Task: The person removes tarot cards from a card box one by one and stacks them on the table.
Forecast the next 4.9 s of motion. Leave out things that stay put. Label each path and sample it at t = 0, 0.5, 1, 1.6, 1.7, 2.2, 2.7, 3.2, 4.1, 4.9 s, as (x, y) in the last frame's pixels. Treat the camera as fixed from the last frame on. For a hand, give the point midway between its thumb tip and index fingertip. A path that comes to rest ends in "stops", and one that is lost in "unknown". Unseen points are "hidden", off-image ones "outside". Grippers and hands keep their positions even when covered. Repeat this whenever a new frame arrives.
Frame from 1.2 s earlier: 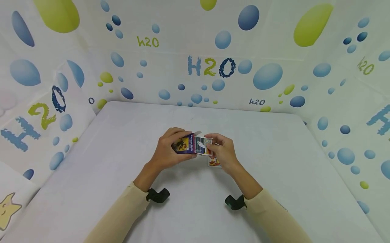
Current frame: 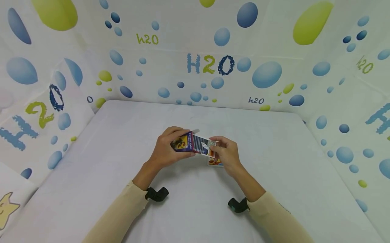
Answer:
navy striped tarot card: (204, 146) (203, 145) (203, 145) (203, 147) (204, 148) (205, 150) (214, 147) (218, 152) (216, 153) (215, 155)
right hand: (206, 143) (206, 143) (207, 147) (205, 148) (204, 149) (204, 151) (213, 148) (216, 152) (214, 154) (211, 153)

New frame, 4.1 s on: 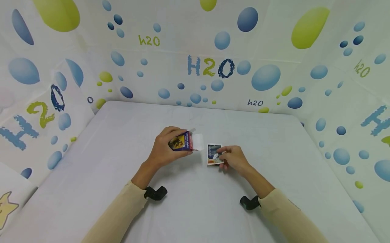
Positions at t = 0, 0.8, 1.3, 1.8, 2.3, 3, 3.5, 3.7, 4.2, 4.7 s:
right hand: (213, 155) (211, 155) (212, 154) (212, 152) (206, 146) (203, 138) (193, 140) stops

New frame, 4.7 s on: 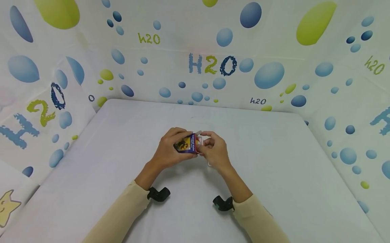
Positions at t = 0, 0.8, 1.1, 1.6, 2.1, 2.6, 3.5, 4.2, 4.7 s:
right hand: (194, 140) (200, 138) (200, 138) (202, 138) (205, 138) (206, 136) (206, 141) stops

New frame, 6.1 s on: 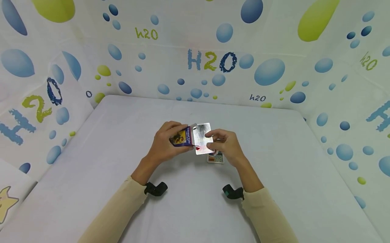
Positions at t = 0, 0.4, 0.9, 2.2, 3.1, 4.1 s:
black, blue and red tarot card: (204, 138) (206, 139) (216, 141) (216, 149) (215, 151) (213, 152)
right hand: (201, 140) (205, 139) (214, 141) (214, 148) (214, 148) (204, 142)

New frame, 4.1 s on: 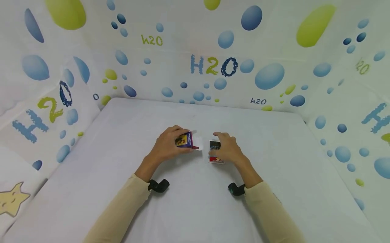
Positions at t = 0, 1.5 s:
right hand: (206, 143) (205, 160)

